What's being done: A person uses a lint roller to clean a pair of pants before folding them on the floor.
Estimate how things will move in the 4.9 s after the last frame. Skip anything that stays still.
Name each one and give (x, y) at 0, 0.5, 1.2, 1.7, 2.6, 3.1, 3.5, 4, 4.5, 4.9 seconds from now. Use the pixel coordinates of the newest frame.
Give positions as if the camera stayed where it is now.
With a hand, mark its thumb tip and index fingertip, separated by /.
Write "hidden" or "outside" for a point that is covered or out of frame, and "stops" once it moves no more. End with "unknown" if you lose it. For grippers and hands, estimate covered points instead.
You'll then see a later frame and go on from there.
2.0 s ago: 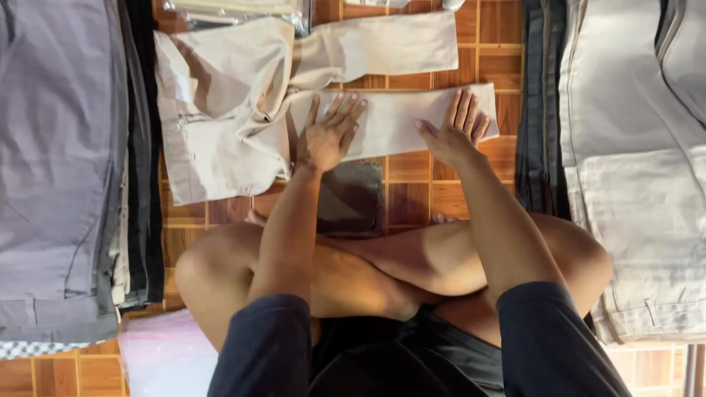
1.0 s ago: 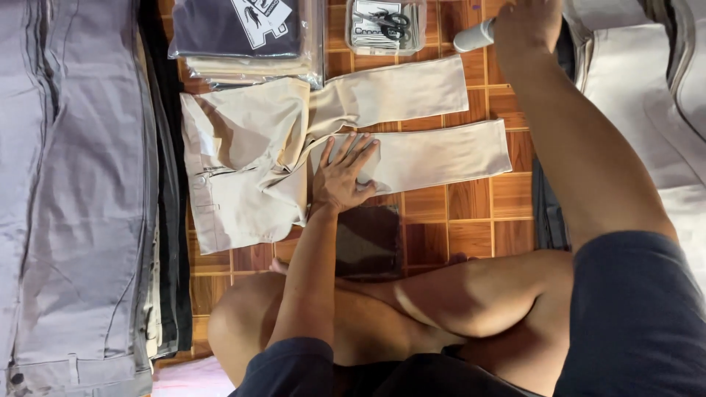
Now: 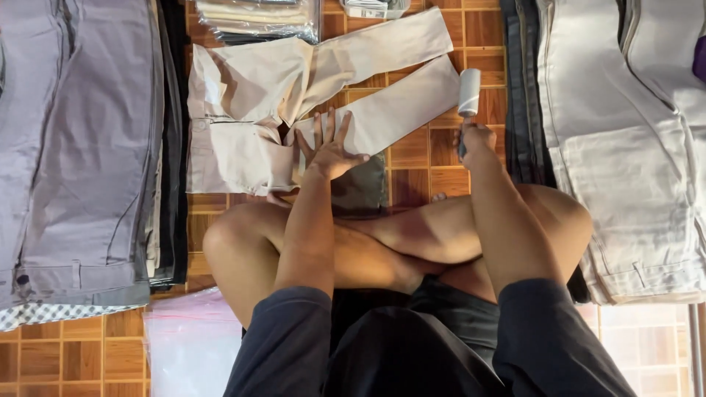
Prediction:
lint roller: (468, 103) (450, 99) (466, 95) (431, 110) (396, 120) (419, 111) (429, 110) (396, 116) (365, 143) (433, 94)
left hand: (366, 157)/(347, 115) (366, 158)/(334, 113) stops
right hand: (469, 120)/(459, 128) (451, 123)/(442, 131) (465, 113)/(456, 121) (440, 125)/(440, 132) (406, 142)/(406, 143) (419, 131)/(421, 133) (430, 129)/(428, 136) (413, 131)/(411, 138) (389, 143)/(386, 144) (434, 120)/(430, 120)

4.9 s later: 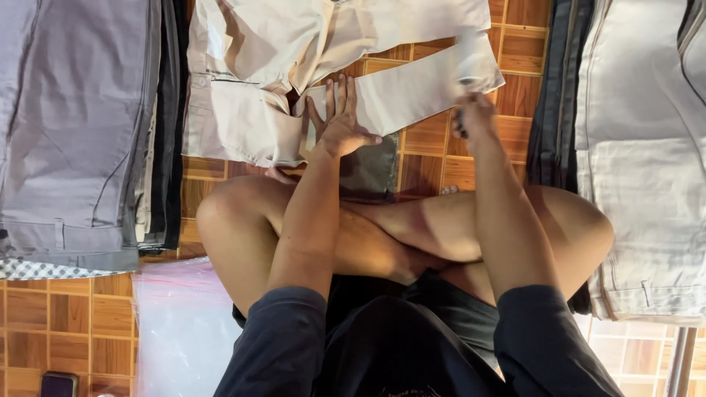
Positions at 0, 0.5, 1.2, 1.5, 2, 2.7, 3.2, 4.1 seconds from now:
beige pants: (307, 75) (308, 75) (309, 78) (326, 87) (361, 96) (364, 91) (360, 93) (360, 97)
lint roller: (464, 69) (503, 79) (523, 71) (489, 58) (633, 57) (485, 50) (479, 77) (519, 71)
left hand: (379, 141)/(347, 81) (381, 138)/(349, 79) (380, 107)/(357, 74) (424, 133)/(426, 100) (420, 133)/(406, 91) (368, 110)/(357, 102) (369, 150)/(322, 86) (369, 152)/(319, 86)
right hand: (461, 102)/(457, 102) (492, 102)/(485, 105) (507, 87)/(508, 93) (469, 91)/(471, 92) (592, 70)/(598, 64) (471, 73)/(474, 77) (478, 99)/(474, 105) (504, 95)/(503, 100)

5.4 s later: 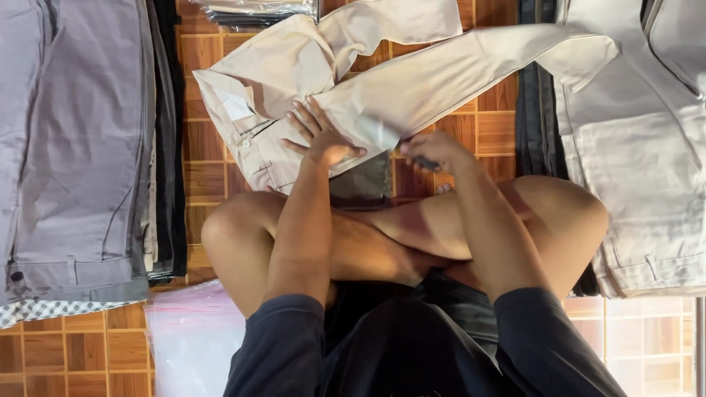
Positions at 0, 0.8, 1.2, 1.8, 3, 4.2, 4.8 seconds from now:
lint roller: (388, 137) (409, 99) (412, 81) (442, 72) (441, 98) (502, 70) (500, 90)
right hand: (409, 144)/(414, 145) (423, 127)/(422, 130) (419, 108)/(420, 112) (441, 101)/(446, 100) (445, 123)/(447, 125) (491, 95)/(487, 98) (491, 110)/(476, 116)

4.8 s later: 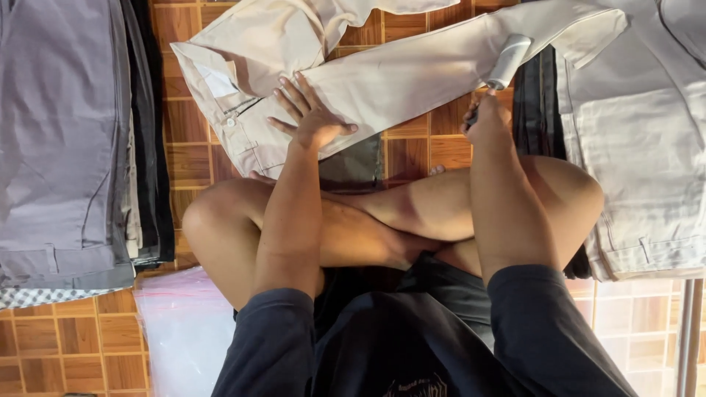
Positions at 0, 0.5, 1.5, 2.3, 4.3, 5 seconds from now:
beige pants: (336, 75) (337, 73) (339, 75) (340, 70) (437, 65) (440, 63)
lint roller: (503, 69) (421, 56) (490, 50) (482, 44) hidden (502, 19)
left hand: (357, 126)/(295, 77) (357, 126)/(297, 77) (358, 129)/(299, 77) (364, 82)/(329, 60) (312, 46)/(309, 40) (339, 29)/(338, 32)
right hand: (492, 91)/(476, 98) (431, 85)/(426, 93) (479, 74)/(471, 77) (462, 75)/(460, 89) outside (501, 51)/(509, 56)

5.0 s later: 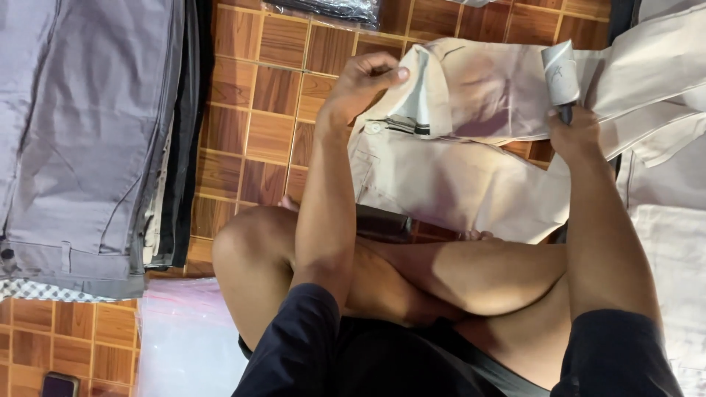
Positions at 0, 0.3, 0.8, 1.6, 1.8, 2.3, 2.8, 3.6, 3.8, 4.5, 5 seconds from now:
beige pants: (502, 132) (506, 134) (521, 137) (508, 136) (502, 125) stops
lint roller: (563, 83) (554, 75) (490, 72) (493, 87) (547, 66) (415, 116) (382, 194) (422, 121) (396, 170) (401, 160) (410, 150)
left hand: (404, 75)/(402, 76) (430, 79)/(434, 55) (435, 103)/(444, 94) (379, 102)/(368, 100) (378, 88)/(377, 83) (381, 91)/(378, 96) (383, 98)/(382, 99) (379, 95)/(380, 102) stops
right hand: (554, 114)/(561, 120) (554, 108)/(561, 104) (476, 117)/(476, 110) (489, 123)/(491, 119) (535, 107)/(542, 105) (436, 135)/(428, 135) (409, 194)/(407, 190) (440, 142)/(435, 139) (423, 177)/(422, 179) (431, 168)/(423, 166) (436, 158)/(433, 157)

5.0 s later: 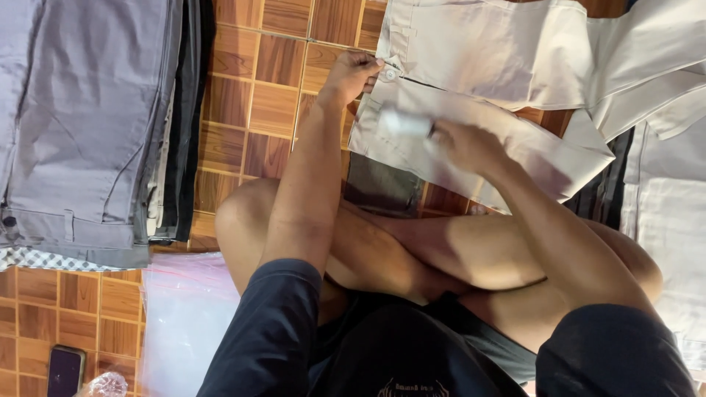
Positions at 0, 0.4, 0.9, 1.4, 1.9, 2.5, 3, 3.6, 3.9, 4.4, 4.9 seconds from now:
beige pants: (511, 105) (511, 100) (510, 104) (509, 102) (488, 102) (503, 96) stops
lint roller: (414, 126) (408, 145) (409, 155) (404, 154) (488, 88) (422, 171) (430, 136) (443, 100) (438, 108) (438, 105) (438, 115)
left hand: (383, 62)/(381, 70) (382, 60)/(379, 70) (382, 62)/(380, 71) (380, 61)/(379, 68) (345, 58)/(343, 65) (364, 54)/(363, 60) (363, 55)/(365, 60) stops
right hand: (441, 135)/(437, 134) (439, 147)/(430, 135) (439, 153)/(434, 153) (435, 158)/(433, 157) (509, 109)/(508, 97) (455, 170)/(444, 169) (460, 145)/(452, 144) (462, 126)/(456, 121) (461, 131)/(455, 127) (457, 129)/(462, 132) (459, 136)/(464, 145)

